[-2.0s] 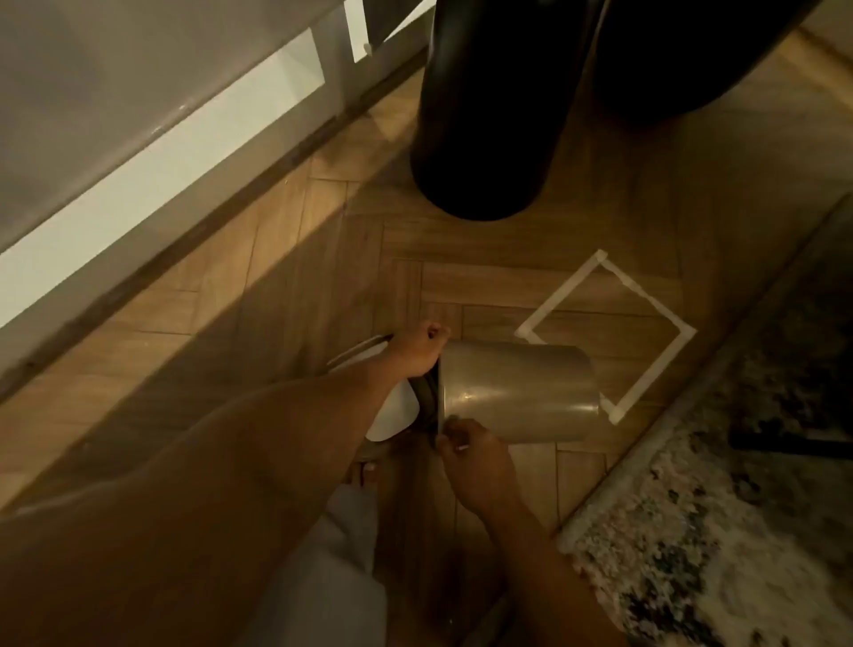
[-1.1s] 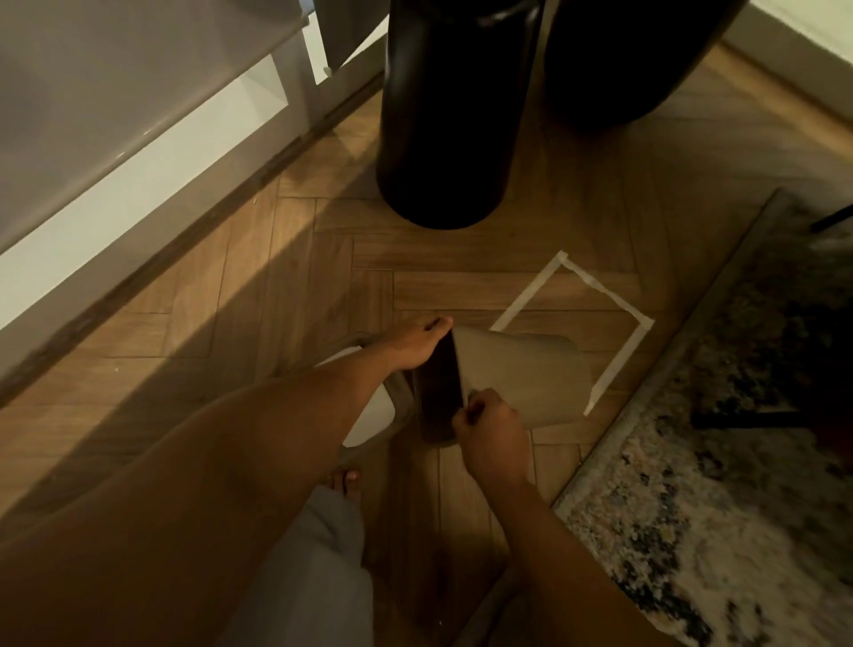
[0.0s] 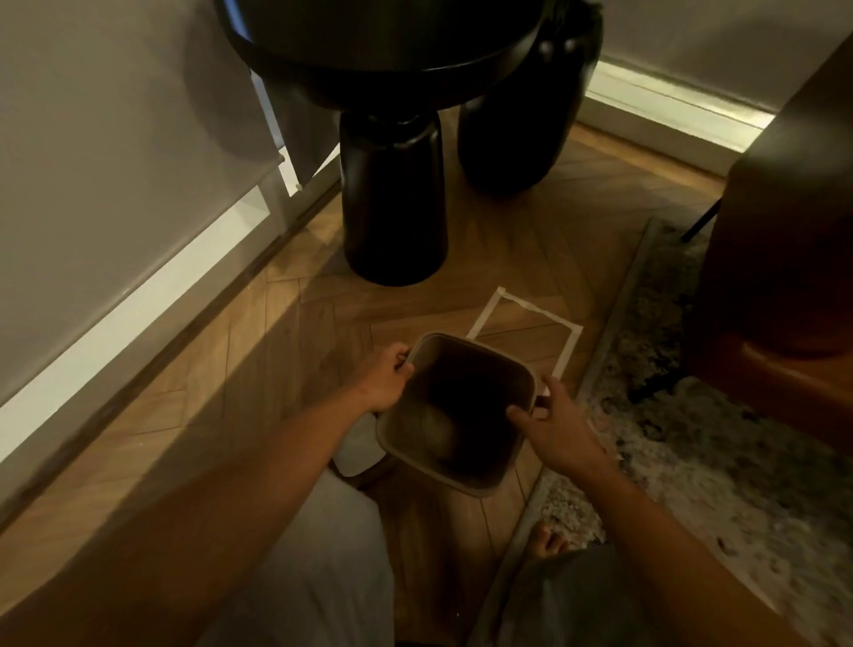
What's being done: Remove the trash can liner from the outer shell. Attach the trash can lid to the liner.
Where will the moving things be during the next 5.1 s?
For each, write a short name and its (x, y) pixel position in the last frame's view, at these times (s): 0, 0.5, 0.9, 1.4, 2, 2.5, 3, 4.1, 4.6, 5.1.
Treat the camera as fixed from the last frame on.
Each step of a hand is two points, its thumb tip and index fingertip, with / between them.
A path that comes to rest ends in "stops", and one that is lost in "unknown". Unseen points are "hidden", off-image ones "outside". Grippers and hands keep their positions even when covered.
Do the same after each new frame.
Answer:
beige plastic trash can body: (457, 414) (489, 385) (508, 371) (508, 372) (509, 388) (509, 393) (505, 394) (503, 432) stops
beige trash can lid with white swing flap: (360, 451) (360, 451) (360, 451) (360, 451) (360, 451) (360, 451) (360, 451) (361, 444) (368, 450) (356, 430)
left hand: (413, 362)/(413, 353) (446, 366)/(435, 351) (469, 395)/(462, 344) (464, 423)/(468, 347) (454, 433)/(464, 352) (452, 435)/(469, 356) (460, 417)/(456, 352) (297, 415)/(299, 419) (308, 411)/(312, 419) (288, 390)/(290, 389)
right hand: (508, 409)/(530, 376) (504, 414)/(537, 369) (506, 408)/(548, 357) (507, 438)/(538, 370) (514, 458)/(560, 384) (514, 467)/(544, 392) (521, 446)/(557, 384) (351, 375)/(362, 360) (358, 409)/(384, 390) (349, 398)/(373, 384)

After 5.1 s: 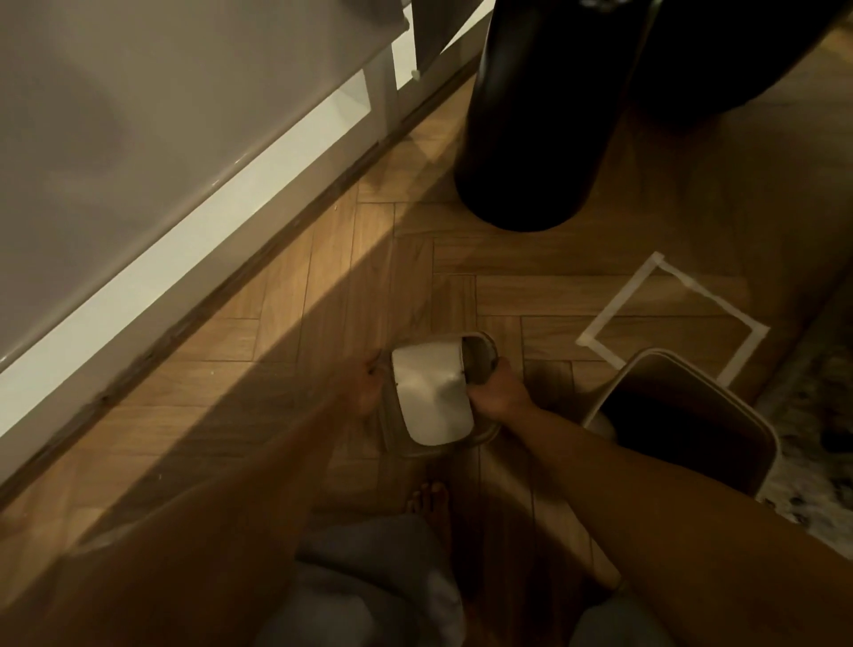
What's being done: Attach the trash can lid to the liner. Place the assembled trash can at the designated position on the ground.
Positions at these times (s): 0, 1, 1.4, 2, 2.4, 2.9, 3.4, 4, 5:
beige trash can lid with white swing flap: (436, 394) (551, 407) (707, 436) (827, 403) (774, 391) (752, 398) (714, 427) (706, 446) (700, 451)
left hand: (384, 359)/(383, 355) (576, 321)/(560, 299) (649, 327)/(629, 303) (739, 344)/(666, 335) (688, 347)/(656, 345) (685, 362)/(669, 339) (667, 386)/(643, 354) (662, 403)/(646, 363) (646, 416)/(635, 365)
right hand: (458, 383)/(486, 365) (571, 452)/(550, 439) (775, 441)/(728, 415) outside outside/(852, 422) outside/(805, 434) (808, 452)/(767, 462) (796, 487)/(761, 492) (783, 505)/(740, 515)

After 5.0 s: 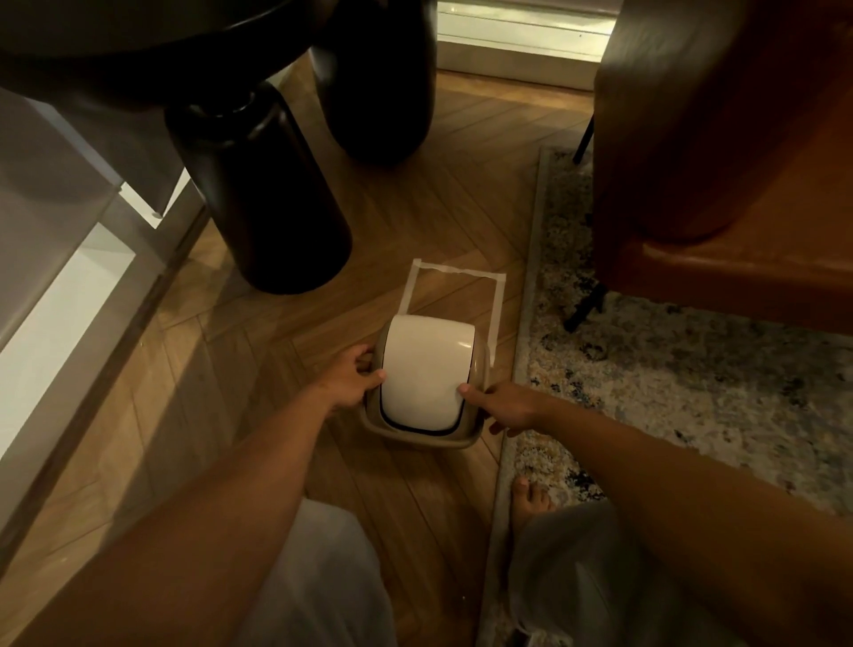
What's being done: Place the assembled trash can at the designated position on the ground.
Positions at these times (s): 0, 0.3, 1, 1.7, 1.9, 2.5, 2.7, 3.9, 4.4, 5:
beige plastic trash can body: (422, 440) (422, 440) (422, 440) (422, 440) (422, 440) hidden hidden (461, 298) (470, 260) (473, 249)
beige trash can lid with white swing flap: (426, 378) (428, 376) (427, 375) (429, 375) (431, 375) (433, 376) (434, 367) (457, 281) (466, 238) (468, 224)
left hand: (384, 374)/(373, 346) (384, 373)/(376, 345) (387, 372)/(373, 348) (394, 378)/(382, 349) (396, 385)/(386, 347) (394, 418)/(381, 362) (392, 414)/(382, 360) (422, 321)/(407, 285) (431, 275)/(417, 242) (435, 261)/(424, 225)
right hand: (460, 381)/(476, 402) (460, 382)/(474, 407) (459, 387)/(467, 375) (453, 416)/(472, 343) (457, 417)/(473, 342) (462, 443)/(484, 360) (464, 433)/(485, 354) (491, 327)/(504, 288) (496, 283)/(511, 254) (495, 269)/(512, 234)

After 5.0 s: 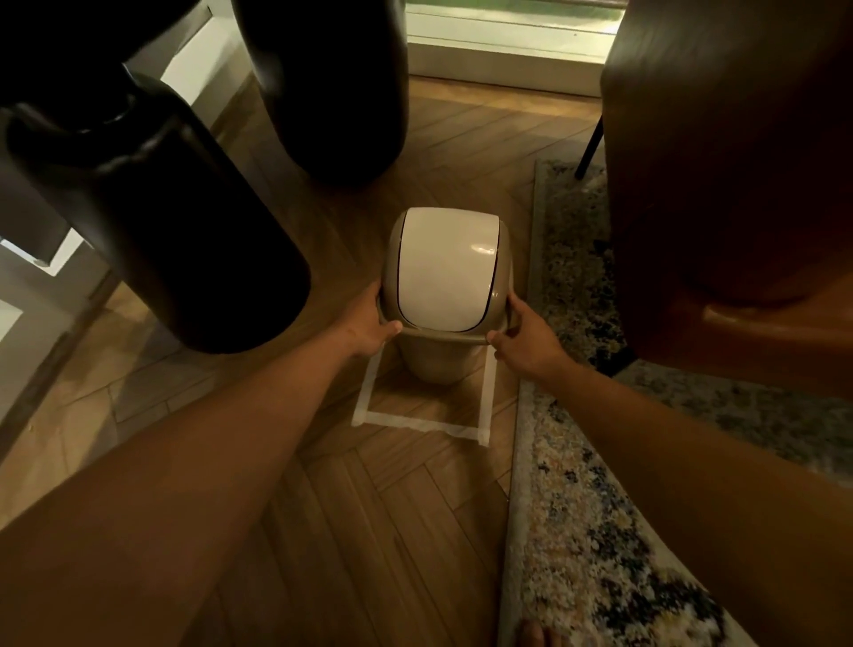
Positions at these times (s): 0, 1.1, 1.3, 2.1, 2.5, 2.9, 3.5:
beige plastic trash can body: (441, 358) (433, 393) (432, 399) (429, 387) (431, 373) (433, 361) (432, 357)
beige trash can lid with white swing flap: (446, 272) (438, 306) (437, 309) (438, 302) (440, 289) (440, 275) (441, 272)
left hand: (402, 324)/(387, 274) (390, 363)/(368, 320) (392, 367)/(375, 318) (405, 366)/(373, 277) (405, 351)/(381, 278) (406, 336)/(384, 268) (406, 332)/(383, 265)
right hand: (486, 334)/(508, 283) (484, 376)/(504, 326) (478, 387)/(499, 322) (458, 374)/(502, 283) (460, 361)/(499, 272) (462, 348)/(499, 258) (463, 342)/(500, 254)

